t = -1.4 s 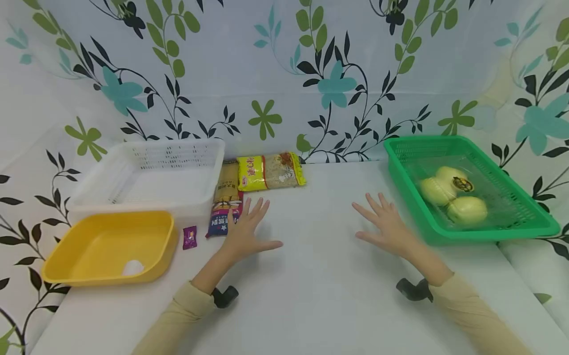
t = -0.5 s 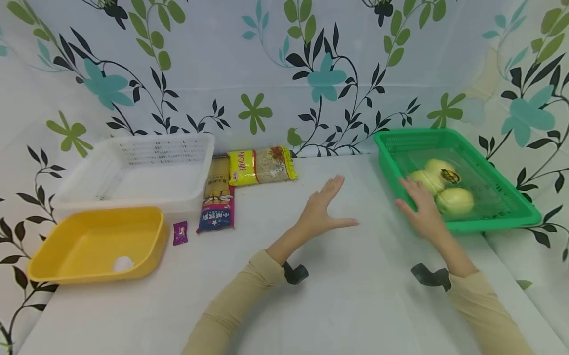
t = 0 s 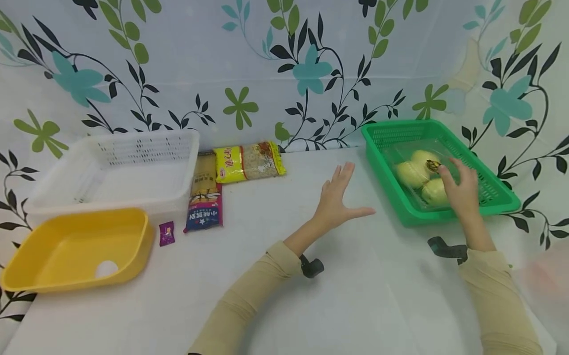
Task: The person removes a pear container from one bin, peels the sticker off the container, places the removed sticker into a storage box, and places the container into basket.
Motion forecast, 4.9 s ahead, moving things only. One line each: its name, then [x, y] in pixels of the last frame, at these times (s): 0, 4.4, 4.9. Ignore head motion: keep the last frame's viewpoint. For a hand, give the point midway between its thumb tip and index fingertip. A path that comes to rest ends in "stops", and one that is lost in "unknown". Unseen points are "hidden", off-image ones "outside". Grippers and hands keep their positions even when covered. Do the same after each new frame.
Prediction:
left hand: [357, 186] [400, 193] [400, 192]
right hand: [440, 162] [447, 188] [446, 173]

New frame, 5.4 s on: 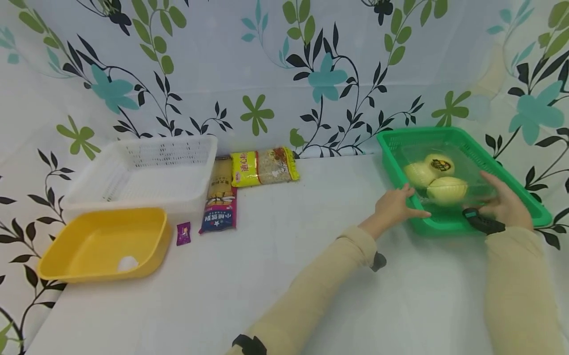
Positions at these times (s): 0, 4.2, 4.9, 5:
clear plastic container of pears: [441, 176] hidden [392, 179] [381, 182]
left hand: [417, 200] [346, 171] [325, 183] [322, 184]

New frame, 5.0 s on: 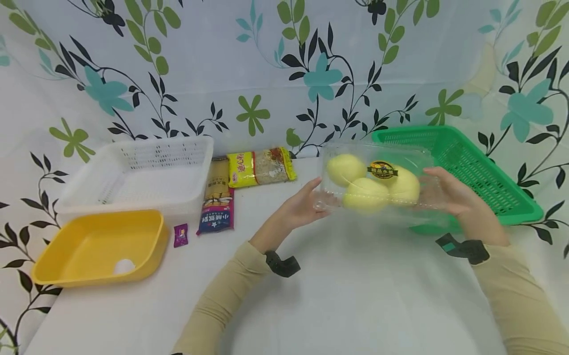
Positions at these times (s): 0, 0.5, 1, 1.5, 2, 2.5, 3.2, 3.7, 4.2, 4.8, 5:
clear plastic container of pears: [377, 180] [349, 190] [324, 203] [306, 212] [299, 219] [298, 220] [294, 219] [295, 222] stops
left hand: [319, 183] [299, 194] [276, 214] [261, 222] [255, 228] [257, 230] [249, 229] [252, 235] [250, 235] stops
right hand: [412, 171] [377, 176] [353, 188] [336, 197] [329, 203] [329, 207] [327, 205] [325, 209] [325, 210] [327, 208] [332, 201]

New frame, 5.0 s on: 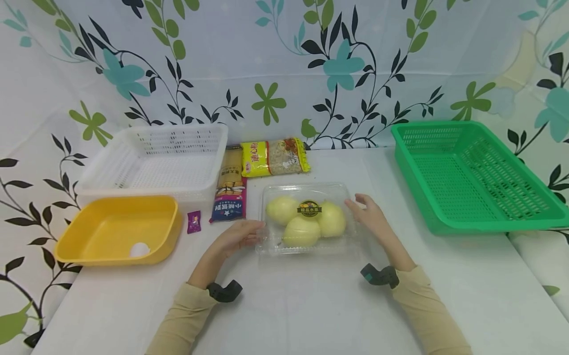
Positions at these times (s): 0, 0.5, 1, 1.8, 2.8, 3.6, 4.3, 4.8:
left hand: [260, 225] [259, 217] stops
right hand: [347, 196] [335, 178] [306, 192] [304, 208] [305, 210] [303, 213] [305, 210] [307, 207]

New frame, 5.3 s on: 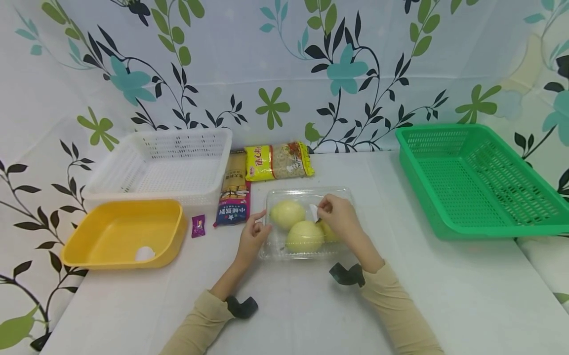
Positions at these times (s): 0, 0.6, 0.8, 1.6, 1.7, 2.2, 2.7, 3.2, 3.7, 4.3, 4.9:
black and gold sticker with white back: [316, 212] [319, 211] [320, 211] [326, 210] [326, 209] [329, 209] [330, 208] [330, 206] [327, 201] [312, 200] [283, 189]
right hand: [315, 210] [321, 210] [322, 209] [331, 209] [331, 208] [334, 207] [336, 206] [335, 202] [332, 195] [318, 195] [291, 185]

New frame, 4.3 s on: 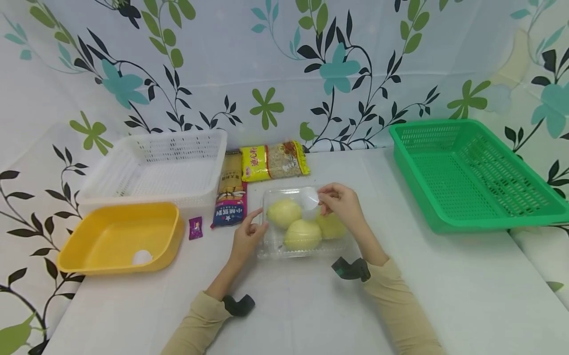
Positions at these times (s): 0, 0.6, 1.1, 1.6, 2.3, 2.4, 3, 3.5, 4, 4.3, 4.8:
black and gold sticker with white back: [308, 198] [277, 189] [246, 172] [221, 176] [177, 197] [175, 197] [164, 212] [155, 228] [161, 234] [159, 235] [160, 246]
left hand: [260, 216] [253, 214] [207, 207] [122, 207] [75, 251] [76, 253] [78, 261] [83, 263] [85, 264] [86, 266] [85, 262]
right hand: [314, 193] [286, 184] [256, 169] [231, 173] [187, 190] [185, 192] [173, 208] [164, 222] [167, 229] stops

